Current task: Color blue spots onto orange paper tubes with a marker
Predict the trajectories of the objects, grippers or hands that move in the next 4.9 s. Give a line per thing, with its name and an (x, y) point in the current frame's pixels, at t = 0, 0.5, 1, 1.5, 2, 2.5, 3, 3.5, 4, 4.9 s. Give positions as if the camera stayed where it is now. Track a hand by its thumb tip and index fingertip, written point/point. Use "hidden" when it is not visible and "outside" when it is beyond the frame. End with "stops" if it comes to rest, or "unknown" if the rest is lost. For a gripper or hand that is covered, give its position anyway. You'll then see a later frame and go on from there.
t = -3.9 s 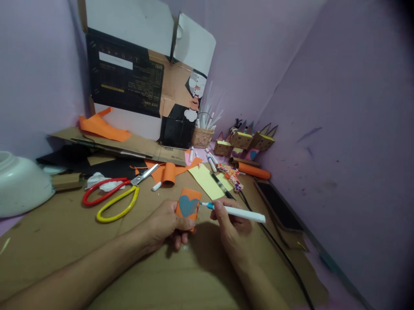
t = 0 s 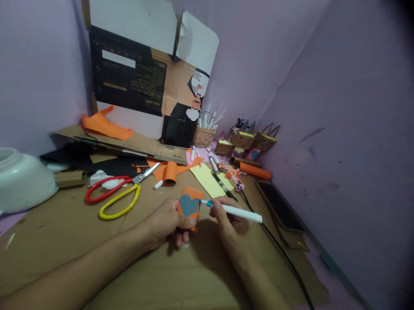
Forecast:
white marker with blue tip: (234, 211) (233, 211) (236, 212) (233, 211) (233, 211) (234, 212) (233, 211) (229, 212) (227, 213) (223, 213)
left hand: (203, 222)/(194, 224) (202, 222)/(193, 223) (202, 222)/(193, 223) (203, 222)/(193, 224) (203, 222)/(194, 223) (202, 222)/(194, 223) (203, 222)/(194, 223) (202, 223)/(194, 223) (201, 223)/(194, 222) (195, 231)/(198, 218)
right hand: (214, 202)/(211, 205) (215, 201)/(212, 208) (216, 202)/(212, 209) (215, 202)/(211, 209) (215, 202)/(212, 206) (214, 202)/(211, 208) (214, 202)/(211, 206) (211, 204)/(208, 206) (209, 206)/(206, 210) (206, 208)/(204, 207)

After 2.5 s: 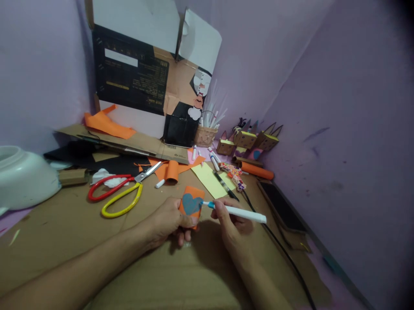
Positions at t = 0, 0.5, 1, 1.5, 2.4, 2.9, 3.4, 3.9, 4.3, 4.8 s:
white marker with blue tip: (236, 212) (235, 211) (231, 211) (229, 213) (225, 212) (226, 215) (224, 213) (235, 213) (226, 214) (227, 214)
left hand: (204, 221)/(196, 222) (204, 221)/(195, 222) (204, 222)/(196, 222) (203, 222)/(196, 221) (197, 230)/(200, 217) (195, 230)/(200, 218) (196, 231)/(202, 218) (198, 229)/(198, 219) stops
right hand: (216, 201)/(213, 207) (216, 201)/(213, 205) (213, 204)/(210, 205) (211, 205)/(207, 209) (207, 207)/(206, 206) (208, 209)/(206, 209) (207, 206)/(205, 205) (217, 204)/(215, 208) (210, 206)/(208, 211) (210, 206)/(208, 210)

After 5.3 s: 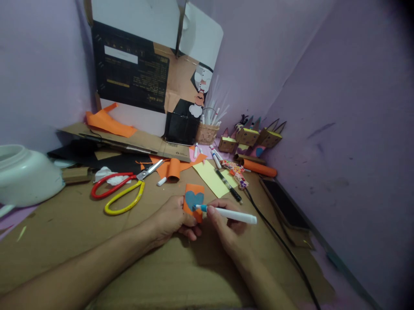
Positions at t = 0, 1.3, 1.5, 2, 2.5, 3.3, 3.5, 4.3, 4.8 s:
white marker with blue tip: (228, 214) (242, 197) (238, 195) (232, 193) (228, 196) (235, 200) (236, 205) (238, 203) (234, 197)
short orange tube with blue heart: (194, 202) (190, 187) (190, 188) (192, 190) (201, 189) (210, 197) (208, 201) (209, 208) (212, 212)
left hand: (200, 225)/(201, 213) (198, 209)/(197, 195) (194, 210)/(198, 197) (196, 212)/(197, 198) (199, 208)/(200, 181) unknown
right hand: (209, 206)/(206, 210) (229, 189)/(229, 179) (224, 192)/(228, 180) (217, 195)/(222, 178) (203, 201)/(219, 176) (213, 199)/(224, 183) (212, 201)/(223, 186) (223, 197)/(224, 187) (233, 194)/(219, 185)

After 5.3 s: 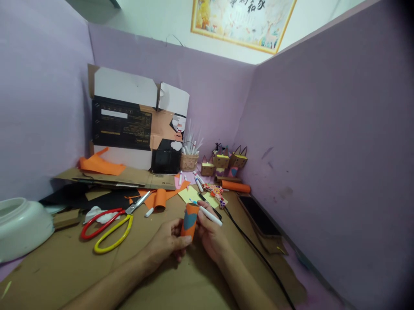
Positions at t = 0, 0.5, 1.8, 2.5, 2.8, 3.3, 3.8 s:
white marker with blue tip: (208, 214) (209, 220) (204, 222) (202, 224) (203, 224) (217, 204) (233, 197)
short orange tube with blue heart: (189, 222) (190, 218) (196, 217) (194, 218) (194, 219) (195, 219) (223, 209)
short plain orange tube: (160, 200) (160, 200) (165, 197) (183, 215) (182, 215) (181, 214) (174, 210)
left hand: (196, 238)/(193, 229) (189, 232)/(189, 221) (168, 200)/(165, 192) (186, 223)/(187, 213) (185, 225)/(187, 214) (185, 223)/(186, 208) (181, 216)/(180, 206)
right hand: (198, 211)/(200, 204) (191, 226)/(200, 205) (190, 225)/(198, 209) (190, 228)/(192, 212) (187, 232)/(192, 211) (202, 216)/(207, 194) (219, 202)/(221, 192)

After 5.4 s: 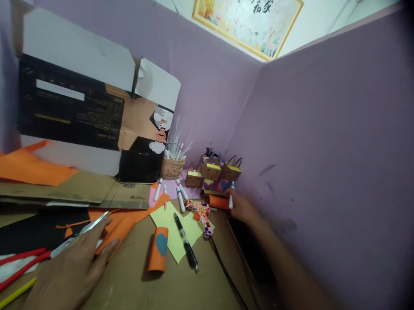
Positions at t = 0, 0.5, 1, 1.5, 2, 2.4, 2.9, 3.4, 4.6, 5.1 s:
white marker with blue tip: (232, 197) (227, 198) (173, 269) (199, 262) (179, 264) (188, 259) (181, 259) (178, 264) (183, 268) (181, 269)
long orange paper tube: (224, 203) (221, 203) (139, 299) outside outside outside outside outside outside outside
right hand: (231, 207)/(224, 195) (228, 208)/(222, 199) (170, 274)/(155, 272) (167, 270)/(176, 261) (147, 296)/(171, 251) (162, 287)/(176, 242) (153, 288)/(172, 240) (152, 288)/(167, 245) (154, 286)/(170, 243) (155, 291)/(167, 241)

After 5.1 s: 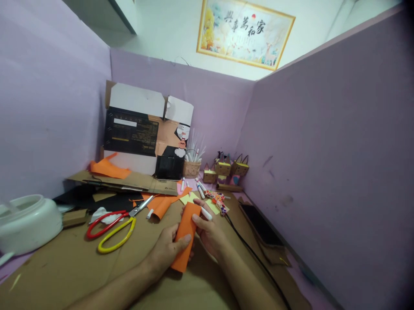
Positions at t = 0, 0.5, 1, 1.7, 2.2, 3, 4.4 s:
white marker with blue tip: (205, 213) (201, 215) (202, 216) (207, 216) (204, 217) (216, 207) (209, 213)
long orange paper tube: (186, 237) (183, 237) (183, 238) (187, 239) (184, 238) (173, 239) (184, 240)
left hand: (196, 234)/(192, 234) (194, 231)/(191, 234) (193, 229)/(191, 233) (197, 237)/(194, 234) (197, 234)/(191, 231) (177, 228)/(180, 232) (194, 241)/(187, 243)
right hand: (192, 217)/(195, 202) (187, 221)/(191, 204) (187, 222)/(189, 208) (189, 217)/(192, 204) (188, 215)/(190, 206) (211, 200)/(207, 194) (192, 223)/(197, 208)

